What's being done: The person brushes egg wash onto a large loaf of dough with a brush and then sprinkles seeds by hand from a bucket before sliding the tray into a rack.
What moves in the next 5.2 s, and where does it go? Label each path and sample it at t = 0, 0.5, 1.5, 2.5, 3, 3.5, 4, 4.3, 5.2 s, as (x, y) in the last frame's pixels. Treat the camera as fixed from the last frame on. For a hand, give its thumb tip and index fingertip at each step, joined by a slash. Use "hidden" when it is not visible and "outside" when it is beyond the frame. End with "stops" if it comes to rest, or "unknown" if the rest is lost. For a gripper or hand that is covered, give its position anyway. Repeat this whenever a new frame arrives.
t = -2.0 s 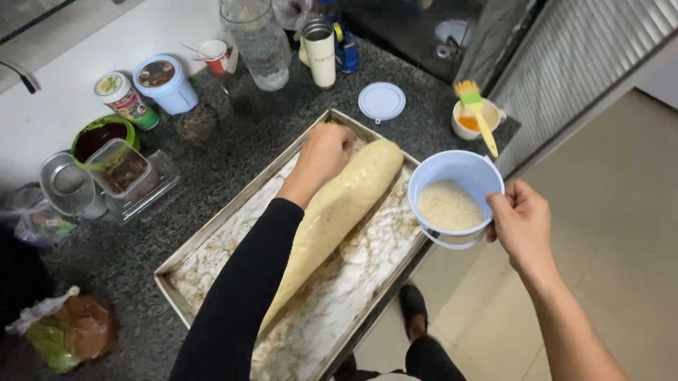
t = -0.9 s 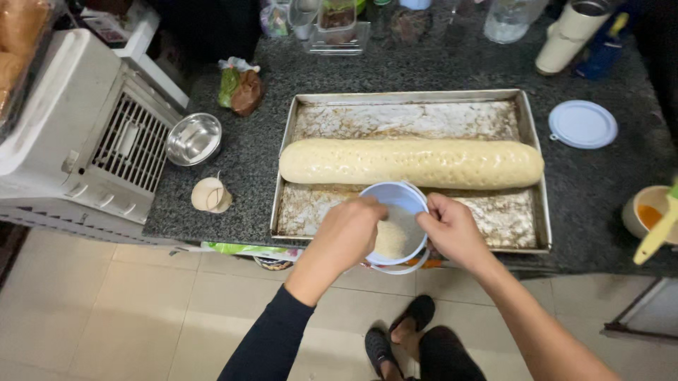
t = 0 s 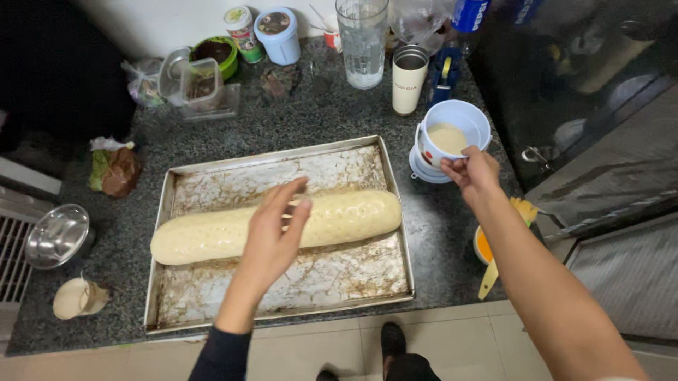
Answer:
light blue plastic seed bucket: (453, 135) (447, 138) (449, 150) stops
metal baking tray with long dough loaf: (278, 233) (278, 233) (278, 233) (283, 268) (308, 327) (304, 380) outside outside outside
left hand: (306, 203)/(306, 182) (271, 212)/(272, 206) (196, 204)/(199, 207) (166, 252)/(171, 257) (172, 348)/(190, 347) outside outside outside outside
right hand: (464, 151)/(461, 154) (457, 147)/(448, 159) (298, 201)/(295, 215) (408, 280)/(429, 285) (398, 311)/(392, 315) (413, 327)/(410, 330) outside outside outside

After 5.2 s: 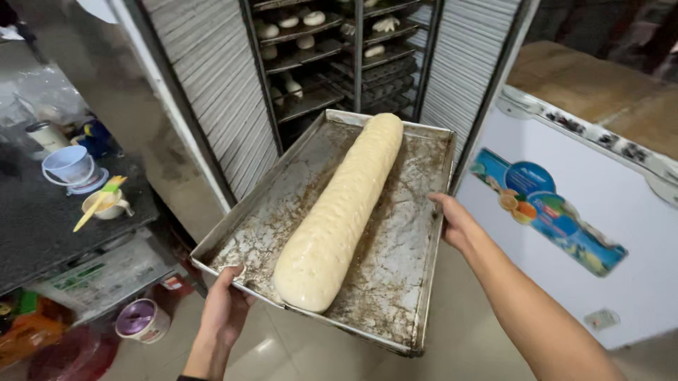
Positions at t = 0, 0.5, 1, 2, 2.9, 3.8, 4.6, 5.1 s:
metal baking tray with long dough loaf: (339, 220) (332, 216) (314, 205) (299, 161) (330, 137) (285, 121) stops
left hand: (238, 268)/(249, 258) (243, 270)/(249, 269) (247, 271)/(253, 267) (246, 195)/(250, 192) (302, 134)/(301, 135) (306, 128)/(311, 142) (315, 25)/(306, 9) outside
right hand: (429, 197)/(418, 203) (408, 192)/(400, 199) (378, 179)/(372, 185) (353, 173)/(353, 186) (374, 140)/(376, 139) (370, 127)/(369, 142) outside outside

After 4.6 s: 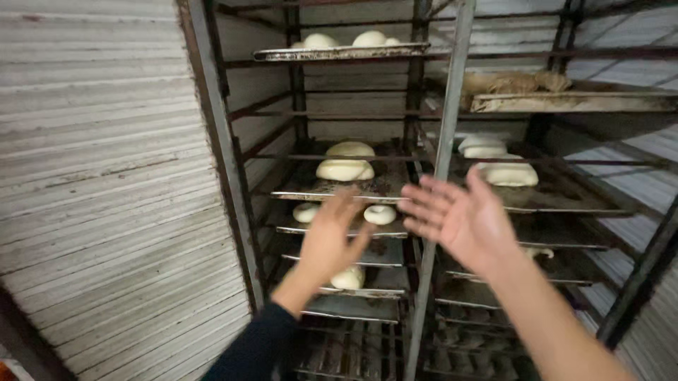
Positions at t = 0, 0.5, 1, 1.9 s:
metal baking tray with rounded shaped dough buns: (341, 50) (312, 48) (298, 32) (258, 32)
left hand: (371, 224)/(362, 196) (325, 46)/(329, 61) (307, 17)/(313, 35) (256, 16)/(268, 25)
right hand: (474, 172)/(422, 183) (423, 66)/(407, 87) (385, 80)/(381, 91) (430, 67)/(419, 82)

